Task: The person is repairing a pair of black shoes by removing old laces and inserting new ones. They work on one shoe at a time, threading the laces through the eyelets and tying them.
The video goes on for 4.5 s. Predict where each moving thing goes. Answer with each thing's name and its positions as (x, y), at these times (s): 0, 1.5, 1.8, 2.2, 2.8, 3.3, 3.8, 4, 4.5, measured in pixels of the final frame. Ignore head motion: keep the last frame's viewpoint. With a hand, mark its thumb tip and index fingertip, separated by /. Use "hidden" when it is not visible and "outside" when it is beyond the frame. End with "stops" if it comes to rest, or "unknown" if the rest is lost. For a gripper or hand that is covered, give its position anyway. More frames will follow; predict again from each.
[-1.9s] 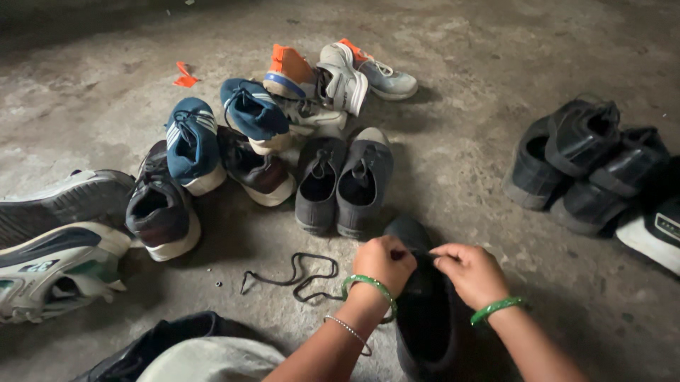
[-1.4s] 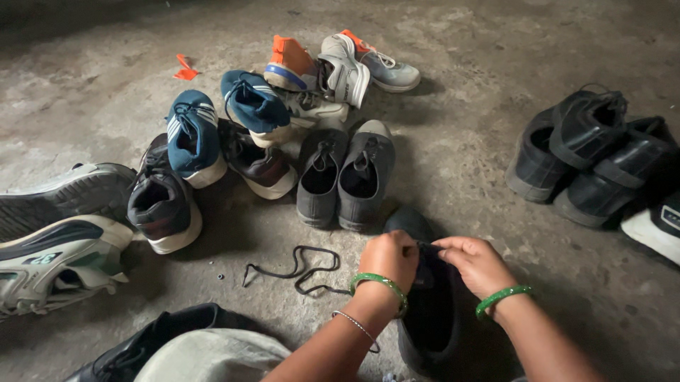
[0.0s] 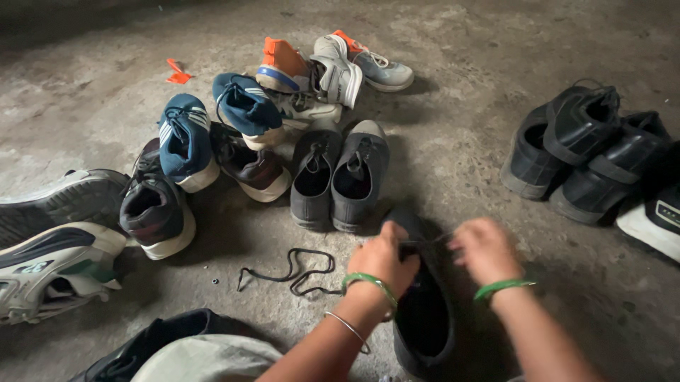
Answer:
black shoelace: (297, 274) (469, 268) (452, 247) (534, 243) (543, 253) (542, 252) stops
left hand: (412, 255)/(400, 241) (392, 229)/(406, 222) (400, 234)/(406, 228) (418, 231)/(407, 222) (421, 278)/(401, 248) (402, 257)/(402, 250) (402, 256)/(405, 250) (403, 251)/(399, 250) (398, 250)/(397, 250)
right hand: (462, 230)/(457, 233) (474, 243)/(481, 216) (455, 243)/(455, 240) (433, 245)/(430, 212) (430, 245)/(423, 235) (421, 249)/(427, 249) (419, 255)/(422, 253) (420, 255)/(421, 252) (418, 258)/(414, 252)

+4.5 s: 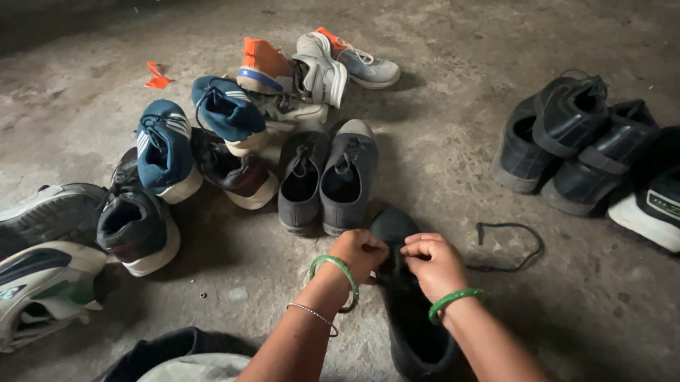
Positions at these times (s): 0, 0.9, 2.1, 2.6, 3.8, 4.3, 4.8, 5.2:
black canvas shoe: (410, 295) (408, 292) (400, 282) (394, 255) hidden hidden hidden hidden
black shoelace: (529, 253) (358, 242) (353, 235) (476, 205) outside hidden hidden hidden
left hand: (387, 253)/(386, 253) (305, 193)/(299, 188) (317, 223)/(318, 220) (349, 179)/(349, 204) unknown
right hand: (409, 260)/(404, 254) (432, 261)/(418, 239) (397, 266)/(416, 236) (522, 177)/(528, 203) unknown

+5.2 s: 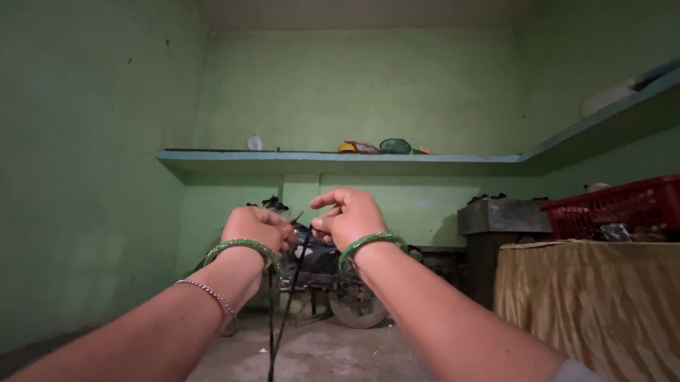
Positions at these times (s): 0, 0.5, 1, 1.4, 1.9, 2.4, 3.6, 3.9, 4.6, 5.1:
black shoelace: (287, 302) (283, 306) (264, 314) (257, 357) outside outside outside outside outside outside
left hand: (287, 226)/(291, 229) (292, 220)/(295, 232) (276, 228)/(280, 238) (257, 313)/(263, 311) outside outside outside outside outside outside
right hand: (317, 221)/(313, 207) (303, 221)/(296, 212) (289, 230)/(287, 226) (271, 277)/(266, 275) (247, 348)/(243, 348) outside outside outside outside outside

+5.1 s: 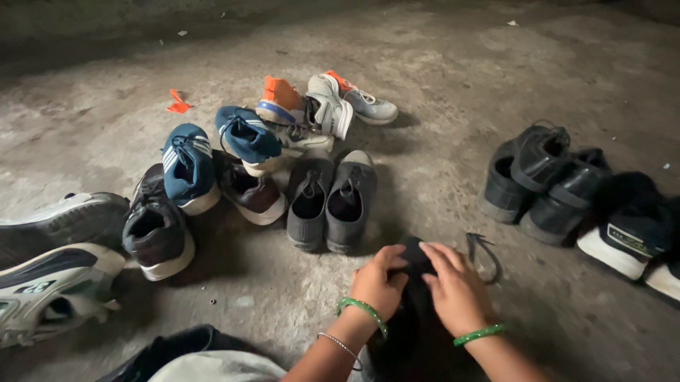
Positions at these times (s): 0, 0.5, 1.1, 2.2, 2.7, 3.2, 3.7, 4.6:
black shoelace: (487, 255) (432, 252) (426, 245) (486, 262) (484, 263) (486, 264) (449, 288) (480, 246)
left hand: (404, 279)/(401, 251) (392, 264)/(389, 261) (394, 245)/(399, 235) (399, 280)/(401, 280) (400, 283)/(401, 283) (406, 285)/(406, 279) (398, 287)/(387, 245) (397, 280)/(386, 246)
right hand: (427, 277)/(422, 250) (473, 243)/(477, 255) (446, 254)/(441, 254) (430, 293)/(424, 284) (430, 294)/(420, 284) (424, 288)/(419, 286) (463, 283)/(468, 272) (445, 275)/(442, 260)

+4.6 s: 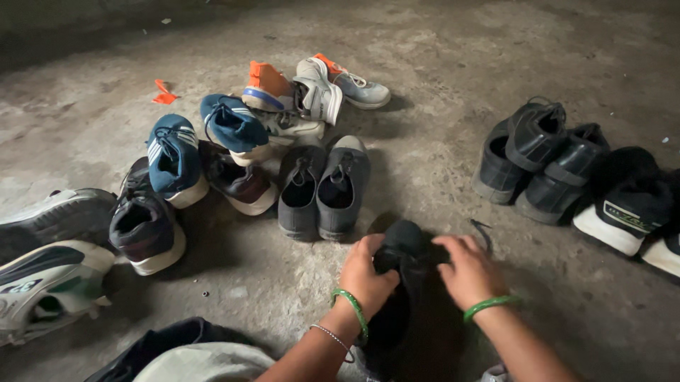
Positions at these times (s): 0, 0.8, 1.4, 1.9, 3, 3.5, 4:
black canvas shoe: (402, 292) (390, 296) (390, 296) (397, 299) (386, 305) (386, 303) (392, 299)
black shoelace: (476, 233) (469, 241) (490, 257) (439, 280) (465, 295) (464, 294) (332, 255)
left hand: (392, 271)/(380, 237) (385, 249)/(391, 254) (384, 255)/(387, 245) (386, 290)/(387, 262) (379, 268)/(377, 266) (377, 262)/(380, 265) (262, 229)/(271, 231)
right hand: (441, 265)/(438, 250) (529, 240)/(529, 239) (562, 222)/(563, 220) (425, 247)/(419, 242) (393, 274)/(397, 275) (391, 271)/(395, 271) (426, 250)/(423, 249)

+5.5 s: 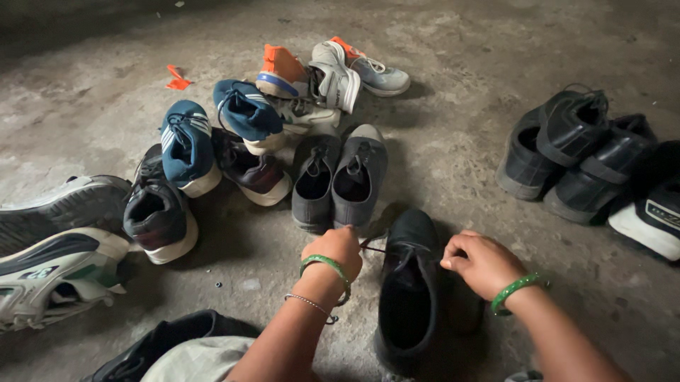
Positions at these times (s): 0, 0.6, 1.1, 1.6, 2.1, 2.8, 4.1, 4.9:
black canvas shoe: (409, 289) (409, 289) (412, 289) (412, 291) (412, 291) (421, 289) stops
black shoelace: (372, 246) (379, 210) (377, 255) (409, 223) (440, 261) (448, 316) (460, 326) (454, 318)
left hand: (353, 250)/(350, 245) (323, 203)/(326, 204) (384, 214)/(392, 223) (359, 209)/(364, 217) (428, 245)/(430, 237) (419, 266)/(419, 263) (426, 269)/(428, 269) (415, 273)/(415, 233)
right hand: (444, 264)/(449, 260) (409, 281)/(428, 256) (416, 255)/(426, 226) (459, 234)/(450, 228) (440, 239)/(434, 249) (439, 273)/(432, 269) (445, 269)/(438, 267) (442, 280)/(438, 259)

